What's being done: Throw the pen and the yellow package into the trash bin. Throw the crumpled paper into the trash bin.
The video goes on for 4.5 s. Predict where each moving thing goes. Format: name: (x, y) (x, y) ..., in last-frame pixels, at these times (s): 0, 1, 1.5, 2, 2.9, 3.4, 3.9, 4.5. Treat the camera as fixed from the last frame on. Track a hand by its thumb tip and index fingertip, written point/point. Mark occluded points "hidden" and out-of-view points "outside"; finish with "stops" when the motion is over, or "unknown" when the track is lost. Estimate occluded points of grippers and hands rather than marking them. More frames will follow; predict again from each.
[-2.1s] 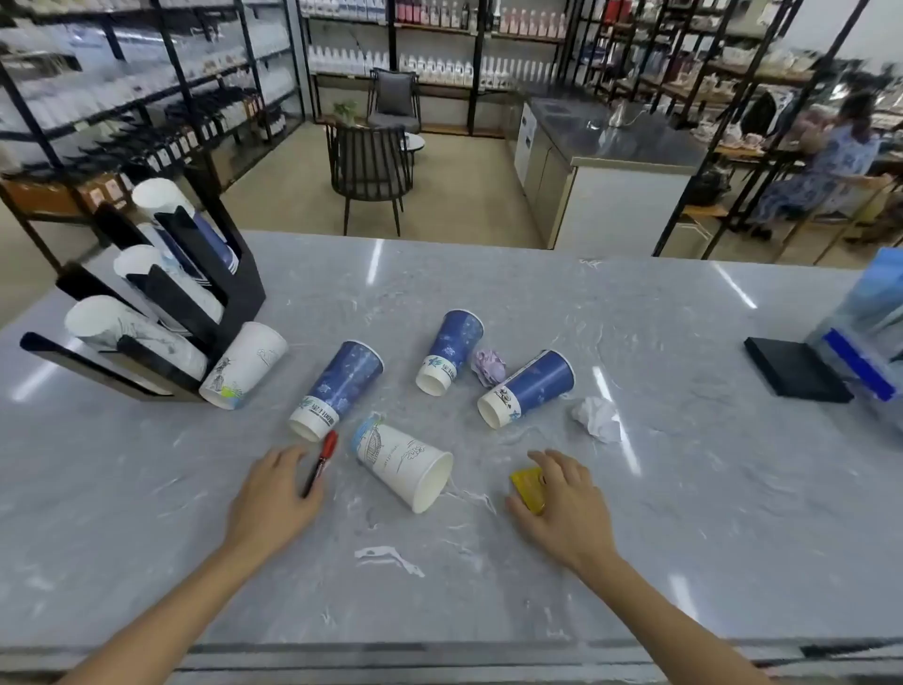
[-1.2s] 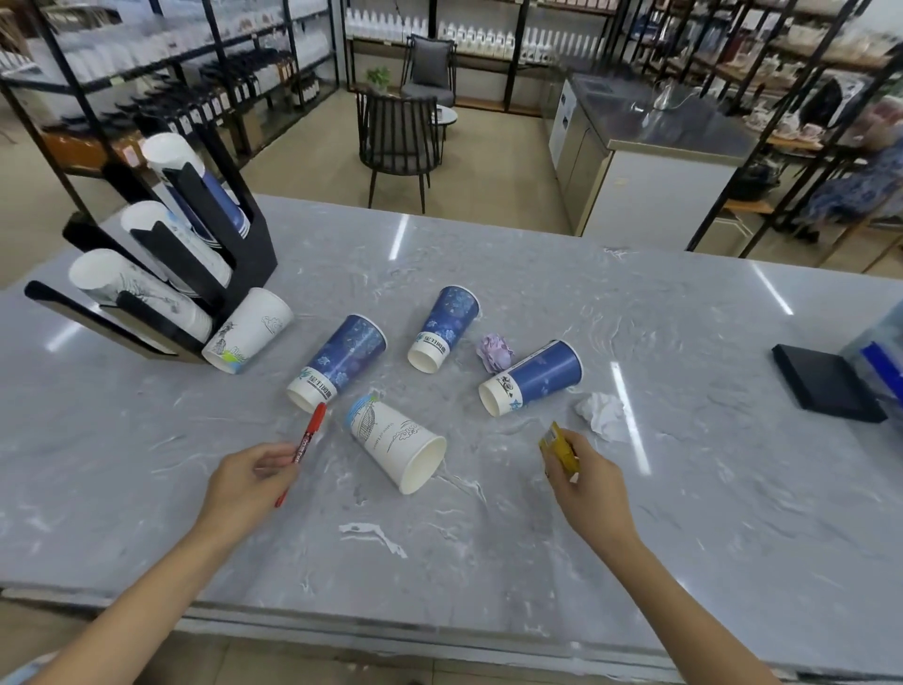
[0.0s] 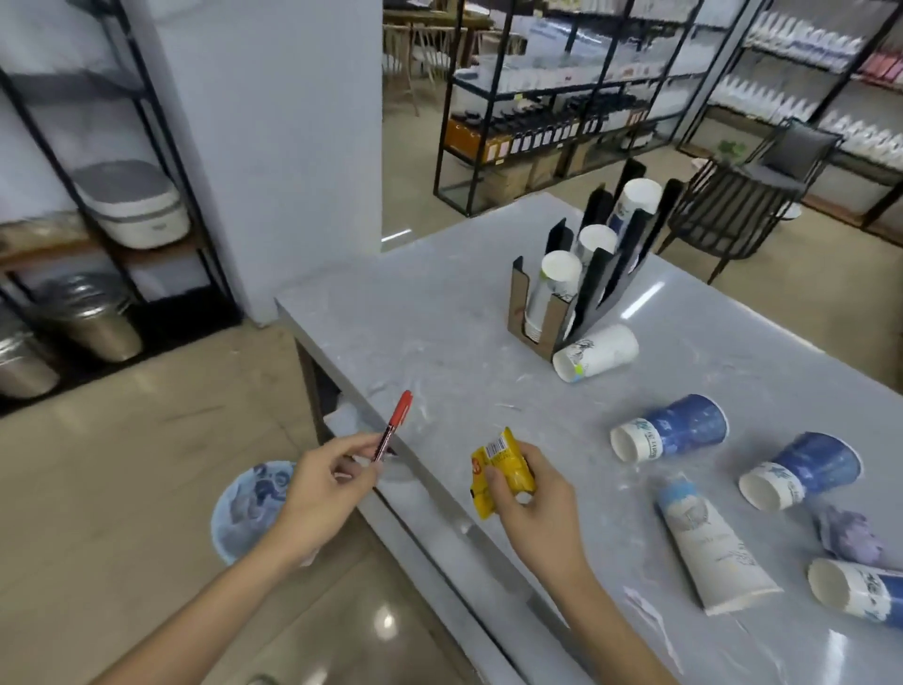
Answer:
red pen: (392, 428) (170, 509) (233, 519) (248, 516) (239, 507) hidden hidden hidden
yellow package: (499, 469) (268, 475) (276, 506) (274, 515) (265, 511) (271, 522) (271, 522) hidden
left hand: (379, 468)/(387, 440) (166, 539)/(169, 523) (232, 536)/(233, 529) (253, 525)/(253, 521) (237, 520)/(235, 504) (202, 511)/(202, 484) (196, 495)/(209, 460) (332, 477)/(353, 426)
right hand: (493, 468)/(491, 452) (251, 473)/(257, 466) (265, 500)/(269, 497) (270, 508)/(271, 509) (258, 508)/(258, 497) (243, 482)/(244, 467) (270, 472)/(284, 446) (393, 504)/(419, 470)

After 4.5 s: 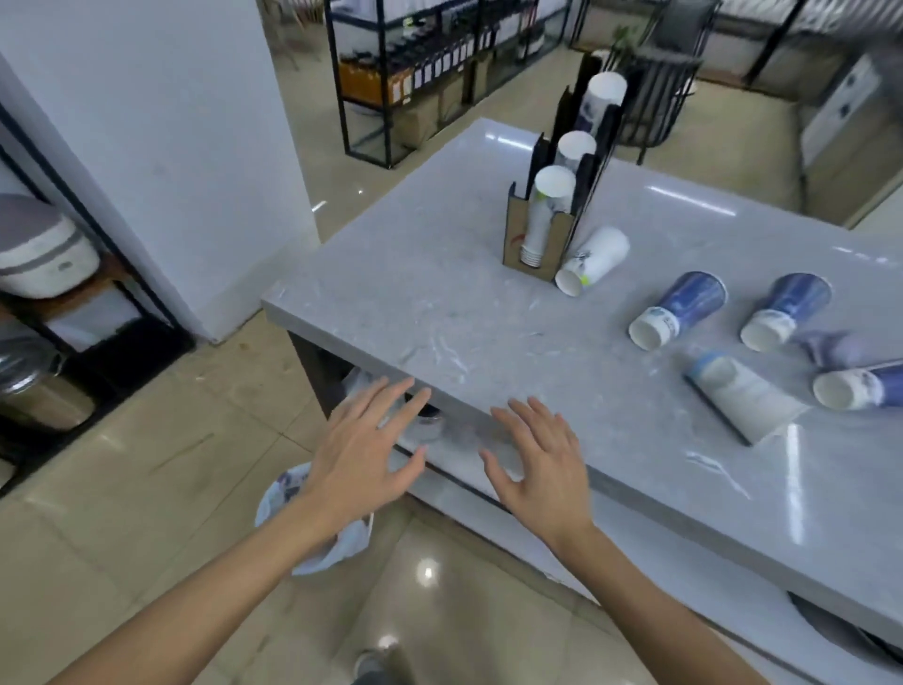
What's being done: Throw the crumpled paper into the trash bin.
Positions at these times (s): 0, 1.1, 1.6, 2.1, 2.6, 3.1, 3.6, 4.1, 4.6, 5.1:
crumpled purple paper: (835, 349) (835, 349) (835, 349) (840, 361) (861, 342) (876, 335) (861, 385) (773, 423) (590, 440) (380, 476)
crumpled white paper: hidden outside outside outside outside outside outside outside (724, 485) (482, 463)
left hand: (424, 446)/(422, 394) (885, 403)/(902, 371) (849, 355)/(882, 334) (842, 372)/(867, 360) (867, 356)/(883, 346) (889, 355)/(901, 339) (888, 416)/(897, 396) (811, 457)/(806, 425) (627, 462)/(615, 440) (407, 487)/(400, 472)
right hand: (487, 451)/(497, 414) outside outside outside outside outside outside outside (691, 482)/(697, 467) (458, 469)/(463, 454)

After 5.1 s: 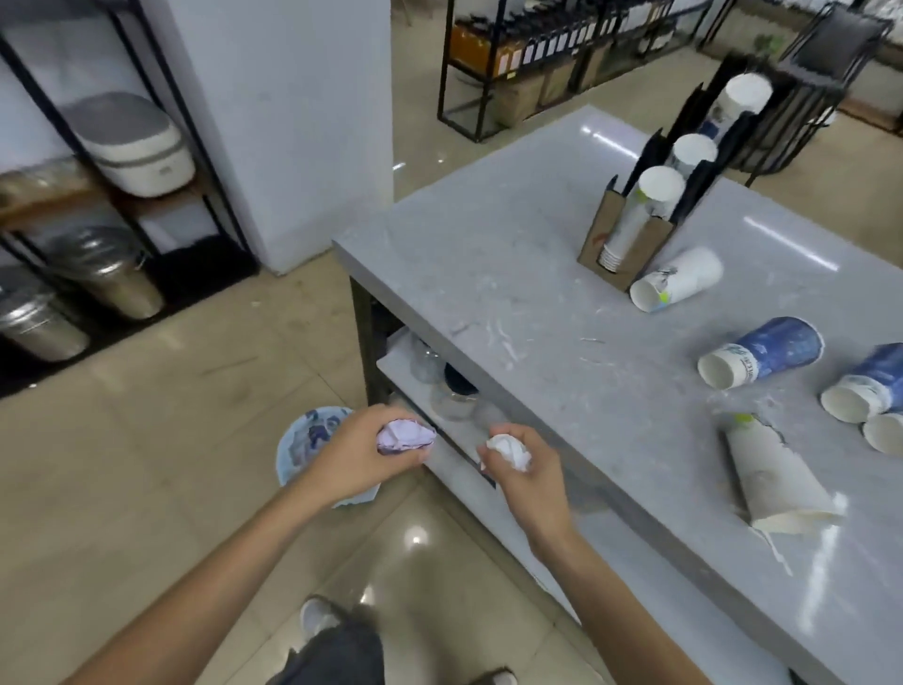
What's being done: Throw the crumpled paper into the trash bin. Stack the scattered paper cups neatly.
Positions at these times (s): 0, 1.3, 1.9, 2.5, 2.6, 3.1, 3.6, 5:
crumpled purple paper: (405, 436) (295, 465) (309, 461) (300, 434) (300, 434) hidden hidden hidden
crumpled white paper: (508, 452) (336, 452) (325, 453) (329, 472) (329, 472) (329, 472) hidden hidden
left hand: (428, 454)/(424, 438) (305, 468)/(298, 465) (314, 468)/(306, 453) (289, 459)/(288, 438) (284, 457)/(284, 435) (281, 441)/(287, 416) (321, 438)/(342, 408) (695, 308)/(707, 267)
right hand: (482, 451)/(491, 438) (329, 457)/(329, 451) (323, 458)/(325, 442) (315, 450)/(314, 432) (314, 444)/(313, 424) (322, 437)/(331, 413) (365, 442)/(390, 410) (784, 467)/(835, 452)

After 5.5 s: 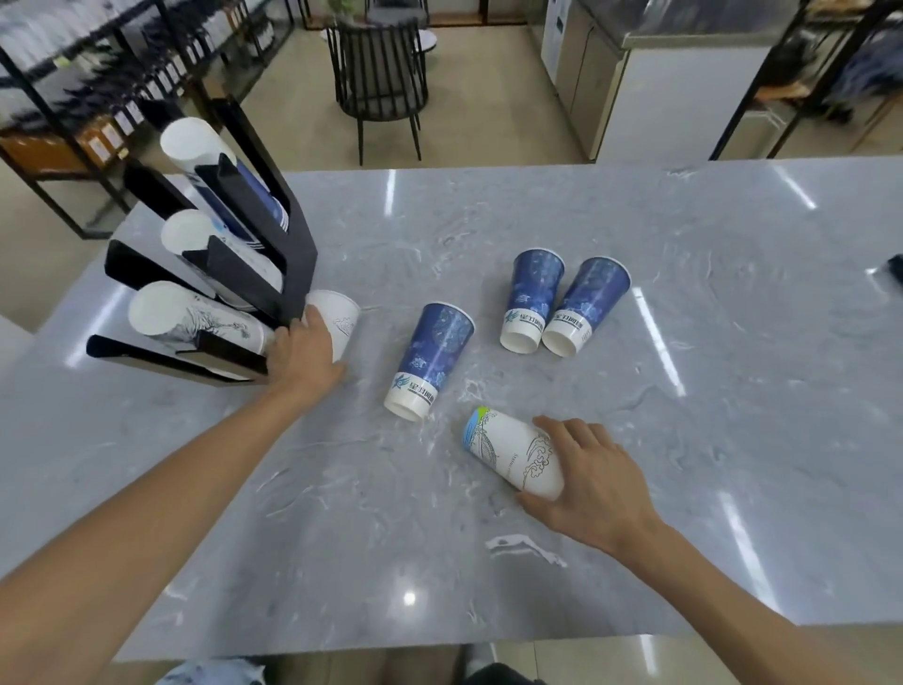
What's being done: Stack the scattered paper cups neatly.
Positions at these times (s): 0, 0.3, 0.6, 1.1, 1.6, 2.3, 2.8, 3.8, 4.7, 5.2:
white paper cup: (329, 323) (348, 335) (332, 380) (325, 456) (362, 489) (319, 479) (263, 516) (222, 536) (232, 533) (232, 533)
white paper cup: (515, 451) (513, 450) (497, 448) (416, 467) (407, 497) (356, 461) (247, 489) (192, 514) (173, 513) (173, 513)
left hand: (342, 368)/(305, 316) (350, 389)/(319, 336) (297, 435)/(305, 360) (266, 515)/(306, 431) (299, 539)/(349, 458) (310, 528)/(313, 437) (250, 552)/(226, 470) (196, 593)/(176, 490) (328, 398)/(331, 336) (427, 355)/(400, 306)
right hand: (517, 497)/(536, 423) (520, 500)/(533, 427) (509, 505)/(515, 419) (438, 520)/(424, 426) (369, 563)/(366, 427) (367, 503)/(347, 417) (338, 485)/(236, 518) (252, 549)/(178, 544) (430, 450)/(419, 396) (571, 312)/(542, 276)

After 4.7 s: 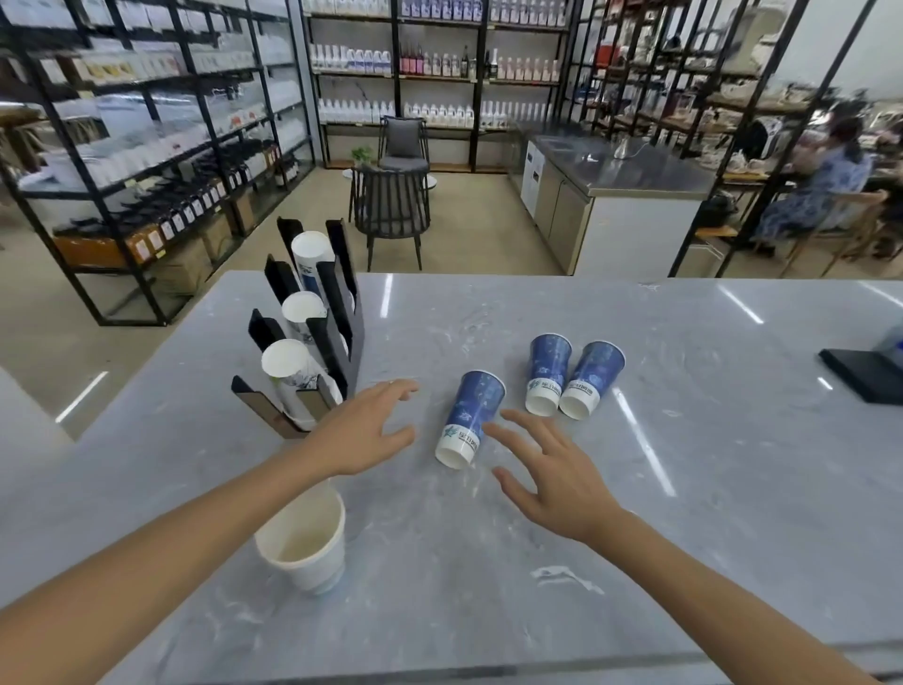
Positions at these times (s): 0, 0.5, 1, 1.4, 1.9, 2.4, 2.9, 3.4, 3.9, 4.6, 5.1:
blue paper cup: (470, 418) (470, 418) (480, 413) (467, 396) (468, 383) (479, 382) (474, 386) (481, 392) (493, 386) stops
blue paper cup: (547, 373) (547, 373) (547, 373) (530, 370) (527, 357) (522, 364) (517, 371) (519, 380) (531, 374) (541, 379) (534, 376)
blue paper cup: (593, 379) (593, 379) (593, 379) (593, 379) (593, 379) (593, 379) (593, 379) (593, 379) (593, 379) (583, 379) (575, 370)
left hand: (416, 429)/(416, 384) (475, 409)/(449, 372) (500, 416)/(467, 387) (482, 408)/(464, 373) (474, 406)/(466, 360) (483, 403)/(477, 355) (476, 406)/(476, 357) (484, 411)/(484, 363) (494, 406)/(497, 359) (505, 406)/(510, 364) (502, 404)/(506, 360)
right hand: (500, 468)/(489, 427) (587, 378)/(563, 351) (568, 365)/(523, 350) (546, 362)/(512, 352) (555, 369)/(524, 337) (525, 387)/(493, 337) (525, 403)/(498, 339) (517, 417)/(496, 353) (586, 397)/(548, 343) (617, 375)/(590, 346) (614, 391)/(591, 344)

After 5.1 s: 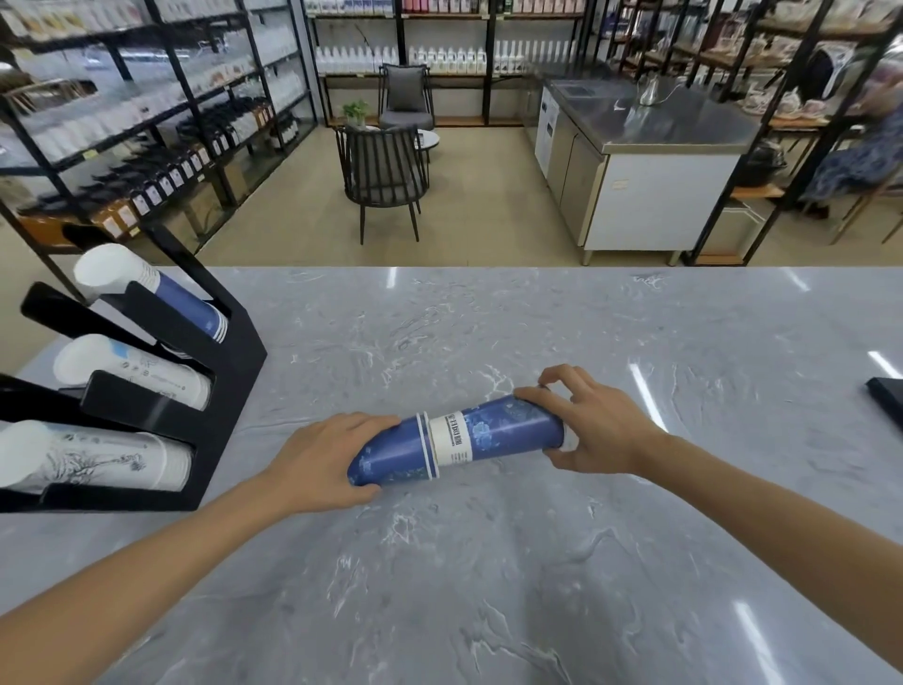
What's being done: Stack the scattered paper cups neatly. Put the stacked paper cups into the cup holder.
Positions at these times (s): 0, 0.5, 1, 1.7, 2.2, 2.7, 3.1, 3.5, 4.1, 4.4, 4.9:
white paper cup: outside outside outside outside outside outside outside outside (23, 678) outside outside
blue paper cup: (387, 453) (385, 454) (393, 456) (362, 502) (352, 524) (327, 523) stops
blue paper cup: (430, 445) (432, 447) (443, 451) (370, 493) (347, 507) (317, 513) (317, 513) (317, 513) (317, 513) (317, 513) hidden
blue paper cup: (497, 429) (465, 447) (452, 455) (375, 467) (344, 475) (319, 479) stops
left hand: (383, 485)/(400, 417) (379, 490)/(400, 419) (385, 490)/(406, 418) (369, 536)/(354, 452) (353, 551)/(329, 473) (278, 559)/(273, 475) (52, 624)/(83, 555) outside outside outside outside
right hand: (550, 461)/(522, 394) (490, 475)/(463, 401) (445, 495)/(431, 409) (392, 502)/(350, 476) (360, 517)/(312, 486) (316, 534)/(269, 482) (169, 619)/(137, 538) outside/(73, 636) outside/(48, 637) outside outside

